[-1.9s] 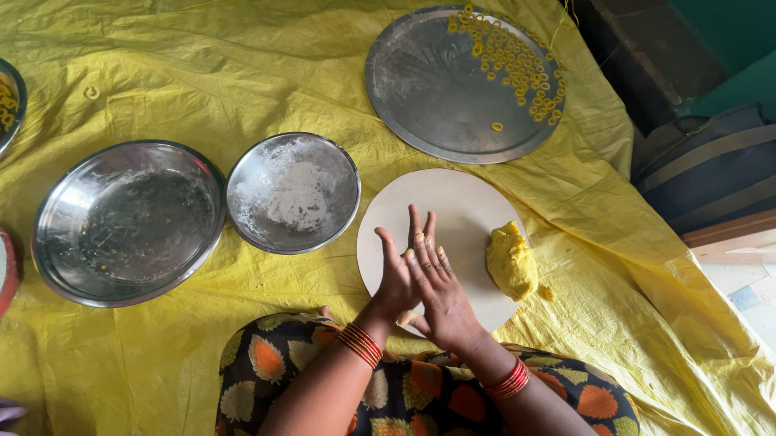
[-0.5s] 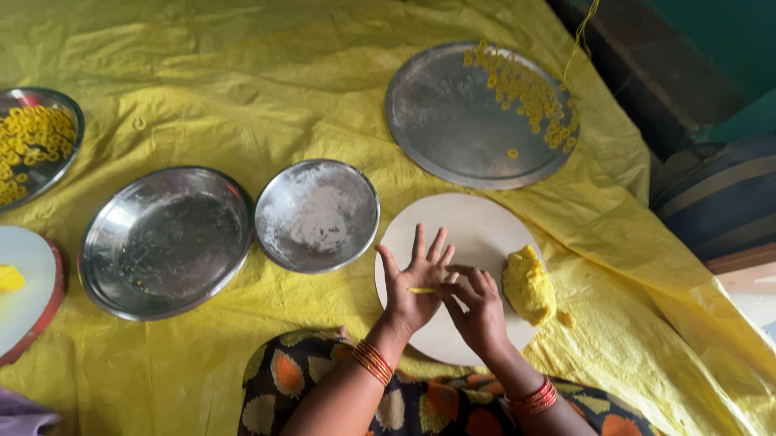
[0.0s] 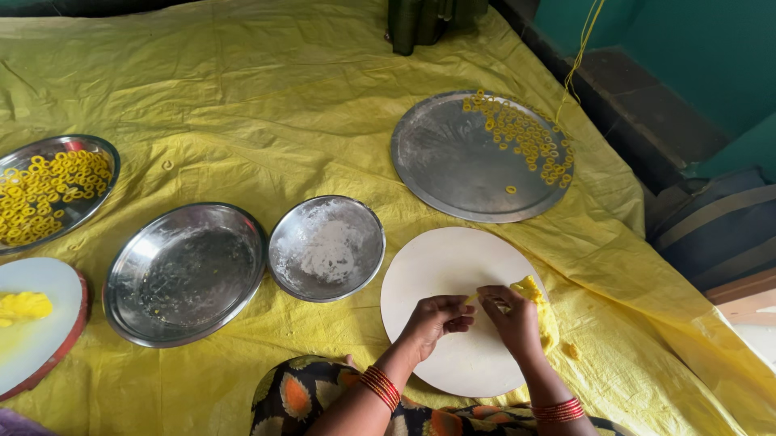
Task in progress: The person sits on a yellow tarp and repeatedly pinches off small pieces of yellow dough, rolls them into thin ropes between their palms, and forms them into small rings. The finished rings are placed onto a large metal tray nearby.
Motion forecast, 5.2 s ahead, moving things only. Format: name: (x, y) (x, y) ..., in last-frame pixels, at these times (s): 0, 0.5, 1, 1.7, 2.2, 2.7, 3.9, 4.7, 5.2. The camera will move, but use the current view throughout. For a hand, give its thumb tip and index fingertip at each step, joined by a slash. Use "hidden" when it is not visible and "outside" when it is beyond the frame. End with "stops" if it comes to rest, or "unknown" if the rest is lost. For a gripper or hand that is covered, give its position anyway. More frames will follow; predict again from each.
small yellow dough rope: (449, 308) (468, 298) (478, 294) (466, 301) (463, 284) (466, 302) (466, 307) (469, 313) (467, 314)
left hand: (461, 307)/(466, 300) (456, 307)/(460, 302) (460, 303)/(460, 302) (453, 294)/(455, 296) (454, 280)/(454, 275) (461, 299)/(464, 301) (457, 305)/(462, 305) (463, 316)/(466, 317) (460, 313)/(463, 315)
right hand: (483, 298)/(483, 287) (476, 303)/(473, 291) (485, 296)/(481, 289) (481, 300)/(477, 295) (474, 288)/(472, 280) (472, 308)/(473, 293) (466, 312)/(465, 297) (474, 319)/(471, 304) (476, 318)/(471, 305)

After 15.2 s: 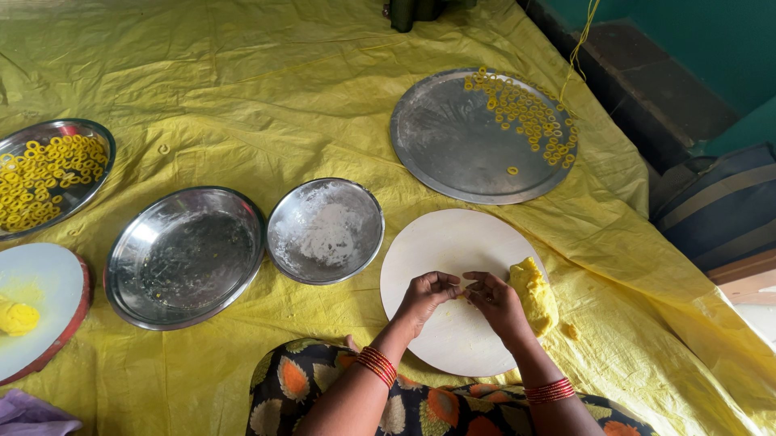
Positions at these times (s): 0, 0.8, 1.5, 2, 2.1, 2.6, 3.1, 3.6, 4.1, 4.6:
small yellow dough lump: hidden hidden hidden hidden hidden hidden hidden hidden (486, 257) (454, 281)
right hand: (468, 294)/(467, 275) (470, 296)/(469, 277) (479, 294)/(474, 275) (467, 299)/(464, 286) (472, 298)/(470, 290) (555, 287)/(561, 283) (539, 285)/(547, 274) (540, 285)/(548, 279) (499, 265)/(494, 259) (464, 291)/(464, 283)

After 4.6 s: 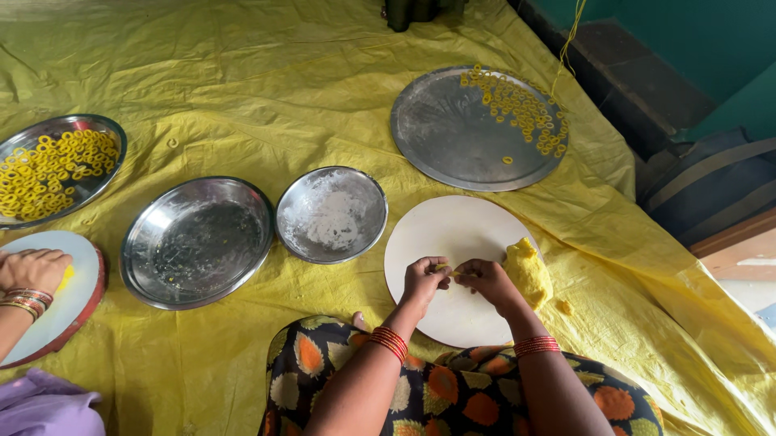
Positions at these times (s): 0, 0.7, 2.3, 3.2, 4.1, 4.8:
small yellow dough lump: (449, 270) (440, 278) hidden (448, 261) (440, 269) (446, 292)
left hand: (449, 269)/(448, 262) (439, 284)/(441, 270) (445, 245)/(448, 226) (417, 242)/(439, 226) (408, 232)/(441, 239) (466, 262)/(471, 272)
right hand: (459, 279)/(458, 272) (485, 259)/(481, 251) (439, 284)/(456, 247) (458, 280)/(461, 239) (444, 280)/(440, 264) (474, 270)/(473, 248)

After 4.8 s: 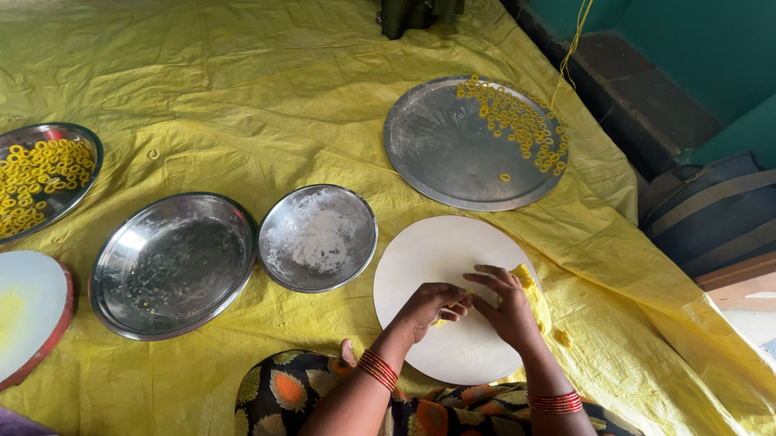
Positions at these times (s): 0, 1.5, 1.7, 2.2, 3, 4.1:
tiny yellow dough piece: (468, 294) (453, 297) (447, 288) hidden hidden hidden
left hand: (462, 289)/(467, 299) (452, 285)/(459, 282) (444, 276)/(455, 278) (456, 282)/(459, 283) (423, 270)/(448, 262) (373, 263)/(402, 241)
right hand: (471, 299)/(469, 275) (522, 304)/(533, 316) (511, 314)/(529, 317) (515, 277)/(520, 271) (455, 300)/(452, 292) (419, 350)/(423, 293)

